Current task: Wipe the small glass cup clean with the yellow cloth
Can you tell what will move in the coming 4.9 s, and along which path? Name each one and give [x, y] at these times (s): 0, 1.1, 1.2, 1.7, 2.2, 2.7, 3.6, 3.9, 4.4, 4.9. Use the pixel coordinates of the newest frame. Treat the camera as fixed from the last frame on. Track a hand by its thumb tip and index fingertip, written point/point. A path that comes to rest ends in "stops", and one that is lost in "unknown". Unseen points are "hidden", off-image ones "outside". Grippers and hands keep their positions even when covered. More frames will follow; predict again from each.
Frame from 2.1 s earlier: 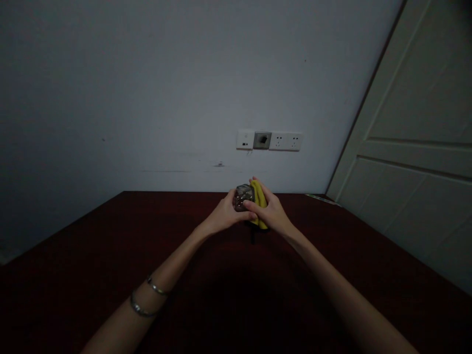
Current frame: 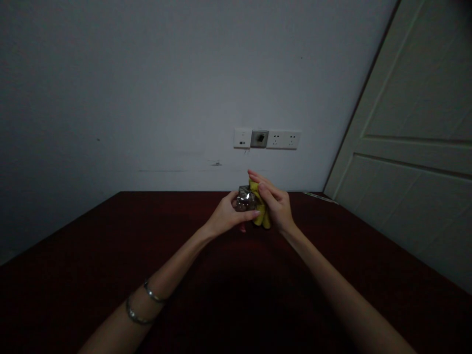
small clear glass cup: [246, 200] [240, 206] [239, 205] [231, 200] [227, 194] [231, 195] [238, 195] [240, 202] [245, 203] [243, 200]
yellow cloth: [260, 206] [250, 199] [249, 198] [231, 201] [231, 204] [249, 200] [253, 198] [254, 197] [247, 189] [234, 196]
left hand: [262, 215]/[251, 200] [233, 187]/[253, 207] [232, 186]/[253, 206] [224, 187]/[243, 197] [215, 184]/[235, 192] [222, 183]/[246, 197] [233, 180]/[246, 203] [238, 185]/[248, 210] [243, 184]/[252, 208] [229, 180]/[245, 194]
right hand: [259, 186]/[250, 179] [248, 194]/[244, 180] [246, 197]/[244, 177] [236, 214]/[227, 190] [240, 218]/[228, 199] [253, 201]/[247, 181] [252, 200]/[257, 179] [256, 197]/[254, 178] [252, 197]/[244, 179] [240, 203]/[229, 188]

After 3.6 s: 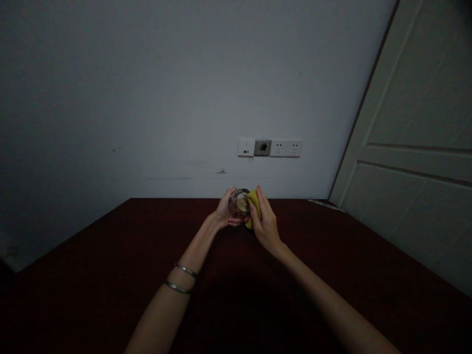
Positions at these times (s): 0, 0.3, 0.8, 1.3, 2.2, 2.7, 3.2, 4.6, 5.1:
small clear glass cup: [240, 204] [242, 210] [247, 211] [244, 208] [240, 203] [243, 208] hidden [243, 196] [241, 195]
yellow cloth: [253, 206] [254, 205] [248, 198] [235, 204] [257, 206] [254, 199] [233, 204] [258, 205] [253, 206]
left hand: [236, 189]/[247, 211] [241, 194]/[249, 217] [245, 193]/[253, 215] [232, 189]/[247, 202] [232, 188]/[247, 206] [241, 191]/[248, 215] unknown
right hand: [253, 209]/[257, 189] [256, 205]/[254, 188] [253, 205]/[245, 189] [241, 211]/[230, 197] [263, 196]/[255, 189] [255, 197]/[247, 188] [238, 209]/[230, 198] [241, 229]/[228, 224] [247, 231]/[233, 225]

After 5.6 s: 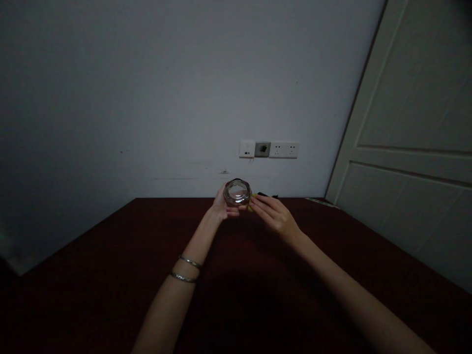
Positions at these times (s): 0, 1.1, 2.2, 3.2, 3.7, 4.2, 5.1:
yellow cloth: [254, 202] [254, 188] [267, 198] [234, 201] [234, 224] [239, 213] [242, 212]
left hand: [232, 183]/[247, 197] [239, 185]/[250, 200] [226, 184]/[243, 194] [234, 190]/[240, 206] unknown
right hand: [259, 215]/[247, 207] [249, 189]/[246, 180] [268, 193]/[267, 181] [237, 209]/[231, 193] [241, 226]/[228, 217] [247, 216]/[236, 206] [251, 219]/[236, 206]

